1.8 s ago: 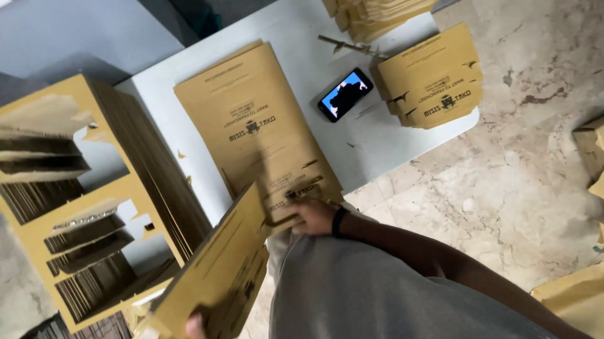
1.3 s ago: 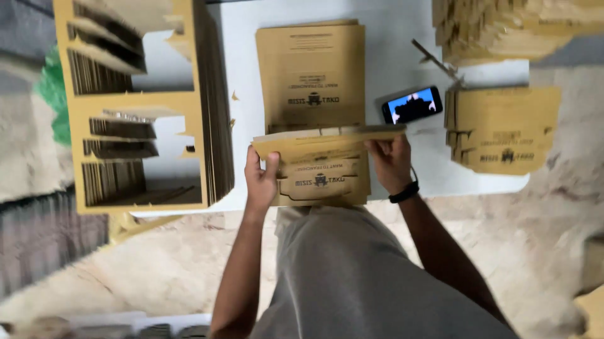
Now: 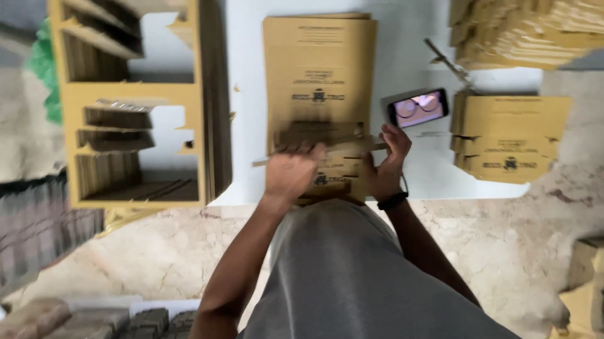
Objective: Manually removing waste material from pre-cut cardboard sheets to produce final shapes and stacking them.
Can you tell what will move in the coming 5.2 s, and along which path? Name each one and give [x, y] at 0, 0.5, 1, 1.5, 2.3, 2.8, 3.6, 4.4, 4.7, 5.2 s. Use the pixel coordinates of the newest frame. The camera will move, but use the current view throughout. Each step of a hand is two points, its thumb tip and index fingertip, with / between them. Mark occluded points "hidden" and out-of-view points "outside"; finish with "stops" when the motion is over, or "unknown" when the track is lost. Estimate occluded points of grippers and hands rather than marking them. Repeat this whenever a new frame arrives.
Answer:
bunch of printed cardboard box blanks: [326, 151] [365, 164] [531, 143] [512, 137] stops
pre-cut brown cardboard sheets with waste frame: [318, 104] [318, 104] [318, 104] [318, 104] [352, 54] [324, 88] [309, 118] [308, 117] [309, 115] [312, 122]
left hand: [312, 161]/[317, 153] [350, 152]/[338, 147] [310, 204]/[315, 192] [314, 203]/[319, 190] [337, 98]/[347, 101] [481, 200]/[466, 89] [294, 22]/[290, 45] [266, 148]/[258, 141] [264, 146]/[259, 144] [276, 137]/[269, 143]
right hand: [368, 150]/[388, 138] [391, 195]/[394, 177] [535, 178]/[535, 173] [520, 164]/[518, 164] [419, 202]/[419, 205] [360, 211]/[374, 178] [350, 170]/[351, 170] [348, 170]/[350, 169] [347, 171]/[353, 169] [286, 148]/[293, 161]

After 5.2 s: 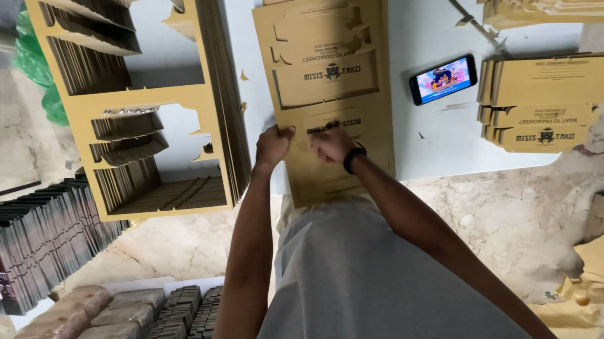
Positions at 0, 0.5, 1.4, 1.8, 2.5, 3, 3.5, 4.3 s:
left hand: [295, 127]/[288, 132] [293, 129]/[286, 142] [307, 143]/[297, 148] [290, 144]/[280, 141] [292, 149]/[284, 148] [294, 157]/[288, 148] [300, 177]/[286, 170] [313, 173]/[294, 170]
right hand: [308, 139]/[316, 150] [298, 135]/[310, 149] [307, 142]/[315, 143] [300, 132]/[311, 149] [291, 149]/[308, 166] [299, 153]/[309, 166] [302, 179]/[323, 177] [315, 166]/[321, 168]

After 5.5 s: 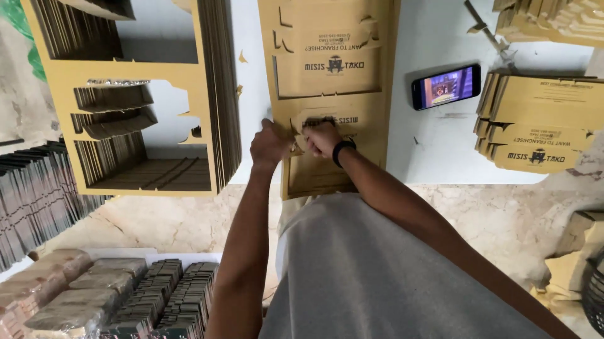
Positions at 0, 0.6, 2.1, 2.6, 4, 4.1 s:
left hand: [288, 143]/[274, 131] [301, 142]/[289, 130] [333, 199]/[306, 190] [280, 178]/[271, 183] [349, 157]/[353, 146] [347, 171]/[363, 136]
right hand: [302, 134]/[306, 150] [294, 134]/[300, 147] [319, 183]/[327, 187] [321, 176]/[332, 187] [373, 176]/[363, 189] [371, 178]/[363, 189]

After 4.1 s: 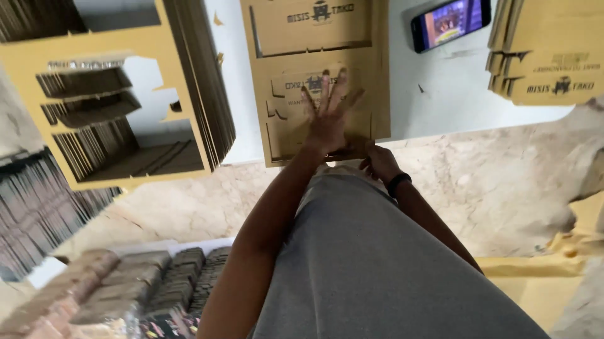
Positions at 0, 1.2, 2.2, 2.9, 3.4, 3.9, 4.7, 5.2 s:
left hand: [341, 137]/[353, 96] [352, 83]/[303, 45] [349, 82]/[298, 38] [366, 96]/[312, 49] [363, 95]/[315, 51] [356, 91]/[317, 50] [349, 92]/[315, 52] [352, 100]/[317, 50]
right hand: [369, 141]/[363, 154] [363, 77]/[372, 75] [368, 88]/[372, 90] [370, 104]/[372, 100] [367, 108]/[373, 104] [360, 111]/[374, 118] [350, 114]/[361, 129] [365, 104]/[355, 116]

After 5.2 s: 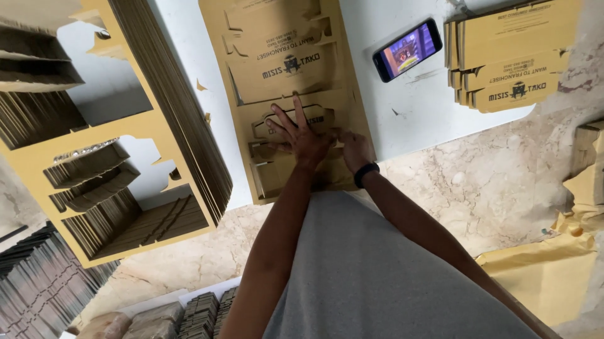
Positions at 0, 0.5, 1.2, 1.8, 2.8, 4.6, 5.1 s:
pre-cut brown cardboard sheets with waste frame: [291, 99] [289, 98] [292, 98] [292, 89] [290, 81] outside outside
left hand: [334, 132]/[294, 95] [328, 134]/[290, 98] [329, 120]/[279, 99] [320, 119]/[274, 101] [252, 107]/[234, 68] outside outside
right hand: [346, 133]/[340, 145] [346, 125]/[352, 135] [339, 108]/[330, 127] [347, 102]/[346, 114] [379, 78]/[364, 85] unknown

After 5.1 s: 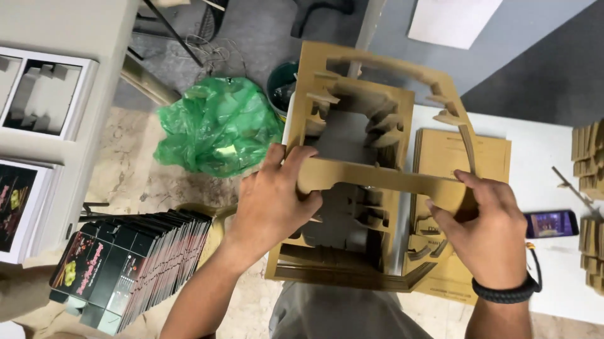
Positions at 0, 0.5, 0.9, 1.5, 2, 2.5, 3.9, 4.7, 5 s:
pre-cut brown cardboard sheets with waste frame: [382, 177] [386, 168] [356, 173] [348, 175] [349, 176] [350, 176] [353, 179] [350, 177] [354, 182]
left hand: [308, 196]/[311, 153] [316, 180]/[321, 141] [309, 181]/[308, 152] [303, 177]/[305, 159] [306, 181]/[309, 158] [308, 185]/[311, 155] [308, 200]/[310, 198] [310, 203]/[312, 196] [315, 206]/[317, 186]
right hand: [437, 207]/[461, 176] [441, 198]/[469, 168] [392, 196]/[409, 173] [377, 193]/[394, 177] [375, 193]/[393, 175] [376, 192]/[388, 176] [379, 194]/[391, 175] [379, 194]/[392, 175] [389, 200]/[413, 180]

